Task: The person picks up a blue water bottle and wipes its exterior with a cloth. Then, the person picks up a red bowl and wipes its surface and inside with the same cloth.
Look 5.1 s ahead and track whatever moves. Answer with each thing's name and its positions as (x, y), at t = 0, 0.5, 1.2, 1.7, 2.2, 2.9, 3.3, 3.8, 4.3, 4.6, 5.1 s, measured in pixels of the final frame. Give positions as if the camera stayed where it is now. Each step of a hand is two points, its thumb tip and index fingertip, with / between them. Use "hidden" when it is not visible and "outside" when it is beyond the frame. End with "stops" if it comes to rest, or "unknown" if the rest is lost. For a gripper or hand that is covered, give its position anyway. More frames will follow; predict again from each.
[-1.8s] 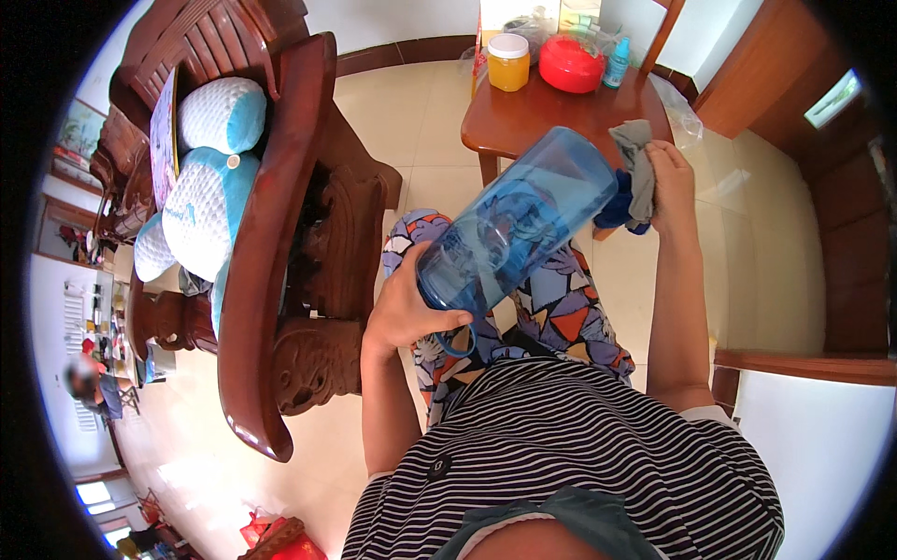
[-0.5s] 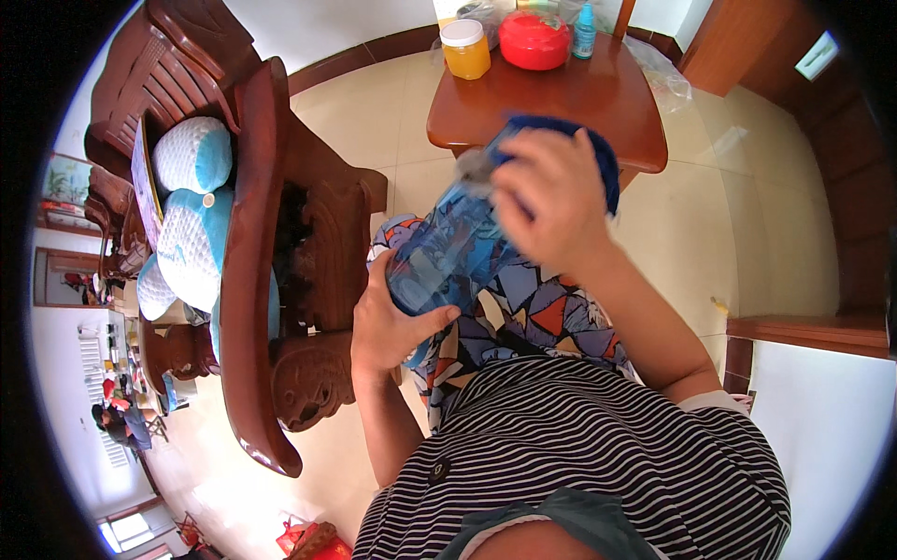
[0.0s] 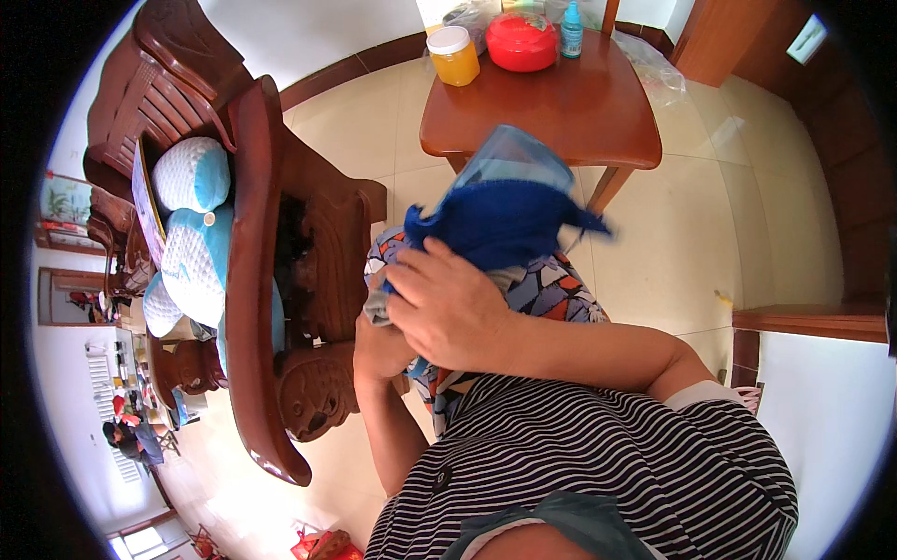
large blue water bottle: (502, 171) (472, 236) (482, 236) (486, 227) (488, 227) (486, 227) (484, 221) (460, 255) (513, 201) (472, 252) (510, 209)
blue and gray cloth: (484, 227) (504, 143) (571, 184) (602, 220) (586, 203) (600, 237) (641, 179) (514, 193) (458, 207) (495, 169) (415, 265)
left hand: (444, 321)/(402, 268) (453, 320)/(391, 263) (451, 328)/(391, 265) (458, 321)/(398, 258) (456, 321)/(394, 257) (449, 319)/(401, 260) (452, 306)/(408, 252) (463, 312)/(413, 255) (462, 314)/(409, 256) (468, 321)/(410, 259) (468, 326)/(424, 267)
right hand: (408, 314)/(408, 298) (489, 131)/(500, 124) (525, 137)/(519, 140) (600, 176)/(593, 179) (553, 151)/(547, 153) (592, 202)/(585, 197) (683, 114)/(636, 90) (516, 140)/(515, 109) (447, 287)/(439, 244) (499, 205)/(489, 179) (433, 319)/(422, 303)

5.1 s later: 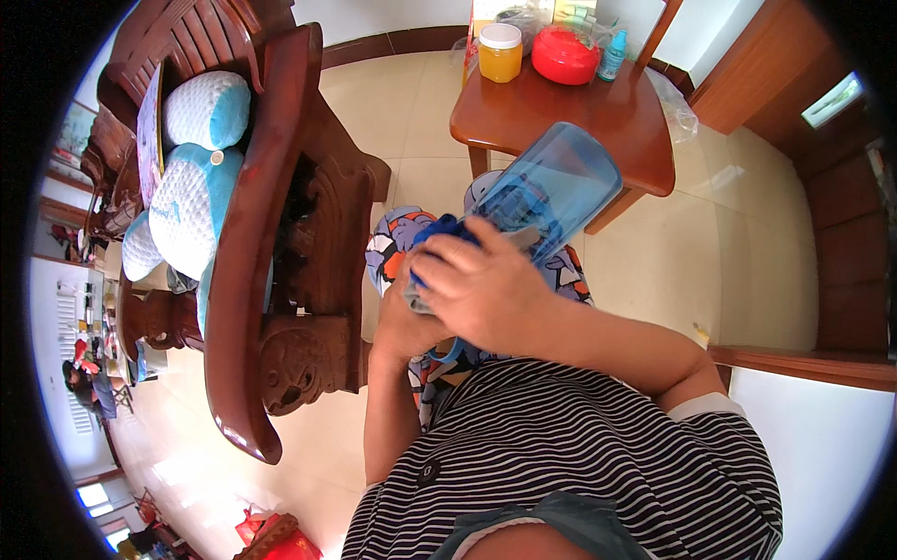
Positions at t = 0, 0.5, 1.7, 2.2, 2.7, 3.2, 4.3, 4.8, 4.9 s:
large blue water bottle: (530, 207) (480, 243) (491, 204) (485, 184) (472, 183) (464, 216) (452, 251) (511, 180) (505, 168)
blue and gray cloth: (437, 241) (525, 152) (564, 125) (491, 206) (504, 162) (525, 125) (505, 140) (451, 205) (452, 189)
left hand: (470, 315)/(432, 250) (477, 312)/(427, 235) (457, 279)/(424, 234) (419, 258)/(432, 238) (422, 256)/(436, 239) (395, 249)/(432, 246) (453, 302)/(392, 219) (452, 286)/(403, 220) (456, 283)/(407, 221)
right hand: (446, 299)/(437, 281) (506, 198)/(503, 178) (558, 142)/(558, 114) (480, 265)/(463, 243) (483, 238)/(469, 215) (524, 147)/(521, 129) (436, 181)/(441, 179) (439, 271)/(436, 247) (432, 256)/(432, 237)

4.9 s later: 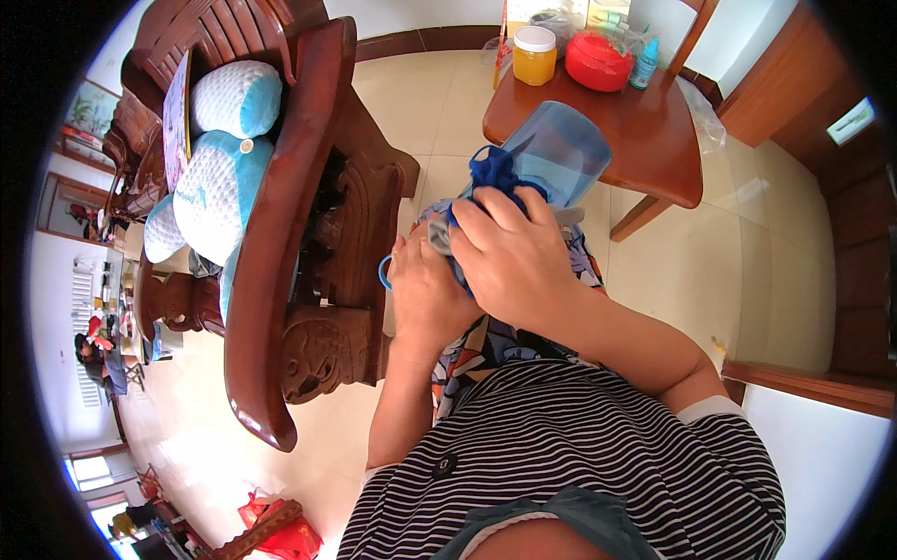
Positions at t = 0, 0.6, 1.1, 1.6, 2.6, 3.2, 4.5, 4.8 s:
large blue water bottle: (540, 171) (540, 170) (479, 204) (494, 187) (494, 205) (503, 202) (491, 209) (494, 205)
blue and gray cloth: (488, 189) (484, 195) (553, 134) (569, 132) (651, 112) (654, 96) (652, 85) (652, 84)
left hand: (485, 282)/(440, 218) (476, 279)/(442, 209) (470, 278)/(422, 212) (472, 275)/(425, 206) (478, 282)/(420, 219) (479, 278)/(431, 217) (459, 274)/(419, 221) (464, 274)/(425, 218)
right hand: (464, 254)/(465, 235) (476, 255)/(473, 233) (514, 179)/(521, 161) (568, 140)/(579, 117) (661, 103)/(656, 94) (659, 82)/(657, 76) (654, 77)/(655, 73) (662, 81)/(665, 78)

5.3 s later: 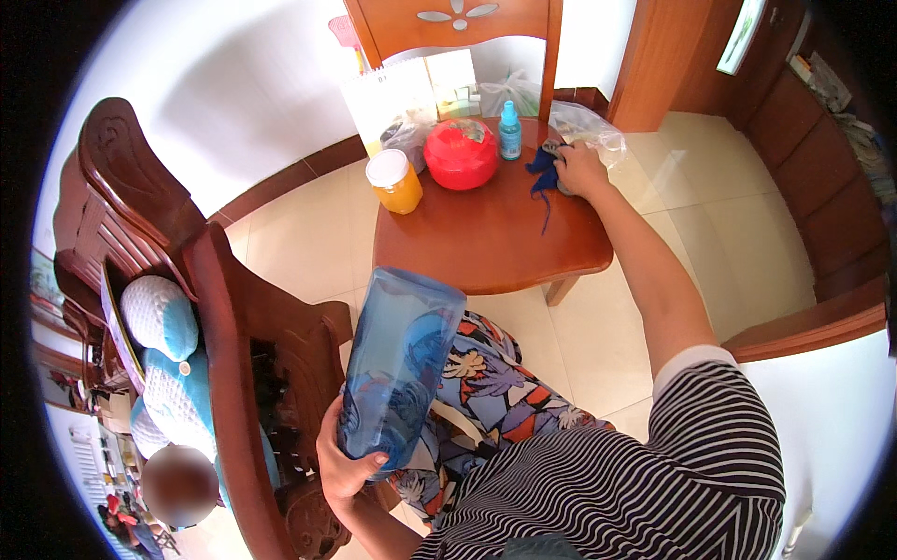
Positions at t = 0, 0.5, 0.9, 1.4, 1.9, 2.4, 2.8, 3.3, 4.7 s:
large blue water bottle: (398, 364) (391, 367) (391, 364) (391, 363) (383, 366) (397, 354) (374, 365) (390, 358) (391, 348)
blue and gray cloth: (545, 168) (545, 216) (528, 151) (515, 256) (523, 169) (480, 259) (562, 220) (539, 204) (509, 236)
left hand: (391, 455)/(351, 392) (379, 453)/(346, 393) (380, 451)/(345, 392) (377, 445)/(348, 387) (373, 449)/(346, 390) (380, 432)/(349, 378) (361, 446)/(334, 392) (373, 436)/(349, 381) (382, 422)/(350, 374)
right hand: (556, 164)/(559, 155) (558, 209)/(552, 200) (535, 144)/(530, 135) (526, 260)/(518, 247) (537, 163)/(538, 157) (487, 265)/(481, 256) (577, 214)/(575, 201) (553, 202)/(552, 194) (469, 312)/(458, 250)

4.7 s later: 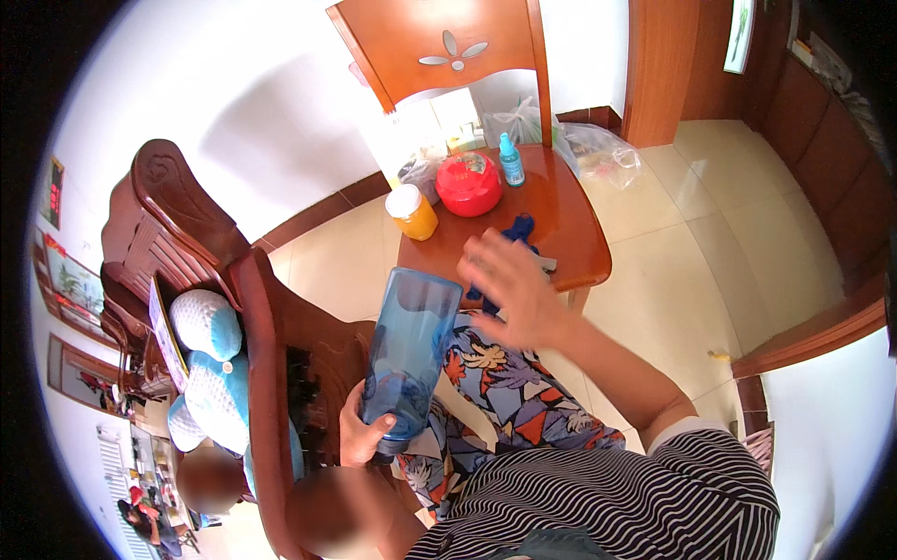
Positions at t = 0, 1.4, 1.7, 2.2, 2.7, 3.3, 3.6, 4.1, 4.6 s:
large blue water bottle: (411, 356) (585, 127) (557, 109) (539, 106) stops
blue and gray cloth: (519, 245) (519, 245) (519, 245) (519, 245) (508, 254) (514, 232) (486, 267) (518, 244) (518, 244)
small turquoise spray bottle: (512, 161) (512, 161) (512, 161) (512, 161) (512, 161) (512, 161) (512, 161) (512, 161) (545, 165)
left hand: (398, 417)/(376, 379) (520, 297)/(514, 260) (521, 301)/(516, 257) (520, 299)/(515, 256) (499, 279)/(489, 246) (469, 298)/(458, 277) (465, 296)/(455, 280) (472, 295)/(460, 283) (473, 293)/(460, 279)
right hand: (476, 322)/(461, 267) (582, 136)/(608, 117) (553, 120)/(575, 101) (531, 118)/(561, 92) (519, 297)/(521, 253) (528, 223)/(524, 207) (513, 265)/(501, 245) (521, 144)/(542, 130) (554, 141)/(559, 140)

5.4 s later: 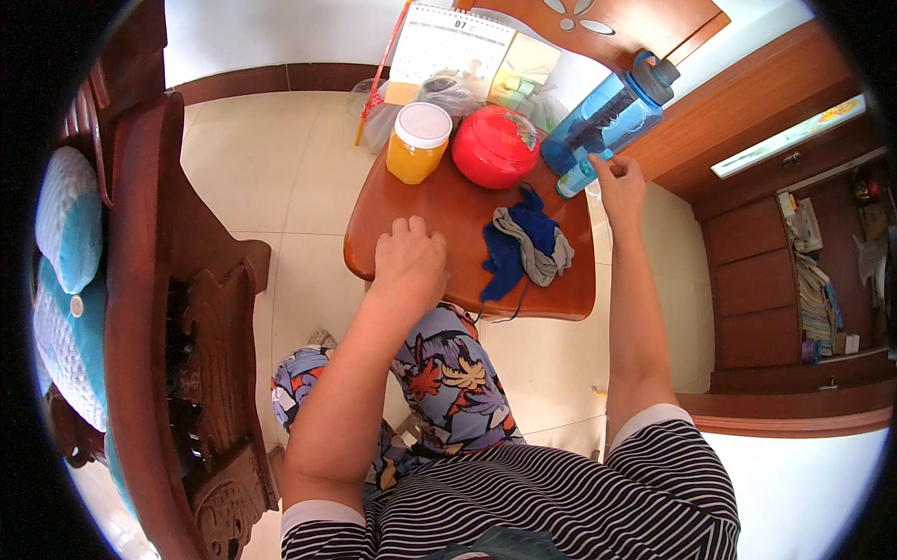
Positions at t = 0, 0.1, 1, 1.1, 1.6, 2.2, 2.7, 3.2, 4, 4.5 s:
blue and gray cloth: (526, 244) (526, 244) (510, 239) (518, 226) (518, 217) (519, 219) (515, 205) (511, 202) (503, 229) (489, 231)
left hand: (440, 273)/(430, 249) (443, 273)/(433, 248) (438, 274)/(430, 248) (436, 279)/(427, 251) (431, 285)/(425, 254) (431, 289)/(429, 253) (433, 286)/(428, 253) (434, 288)/(429, 253) (432, 290)/(426, 251) (429, 282)/(424, 252)
right hand: (592, 156)/(611, 163) (593, 156)/(610, 161) (518, 253)/(533, 219) (531, 236)/(538, 205) (535, 223)/(540, 193) (538, 225)/(541, 198) (533, 212)/(534, 187) (526, 209)/(531, 187) (517, 237)/(522, 215) (504, 238)/(507, 217)

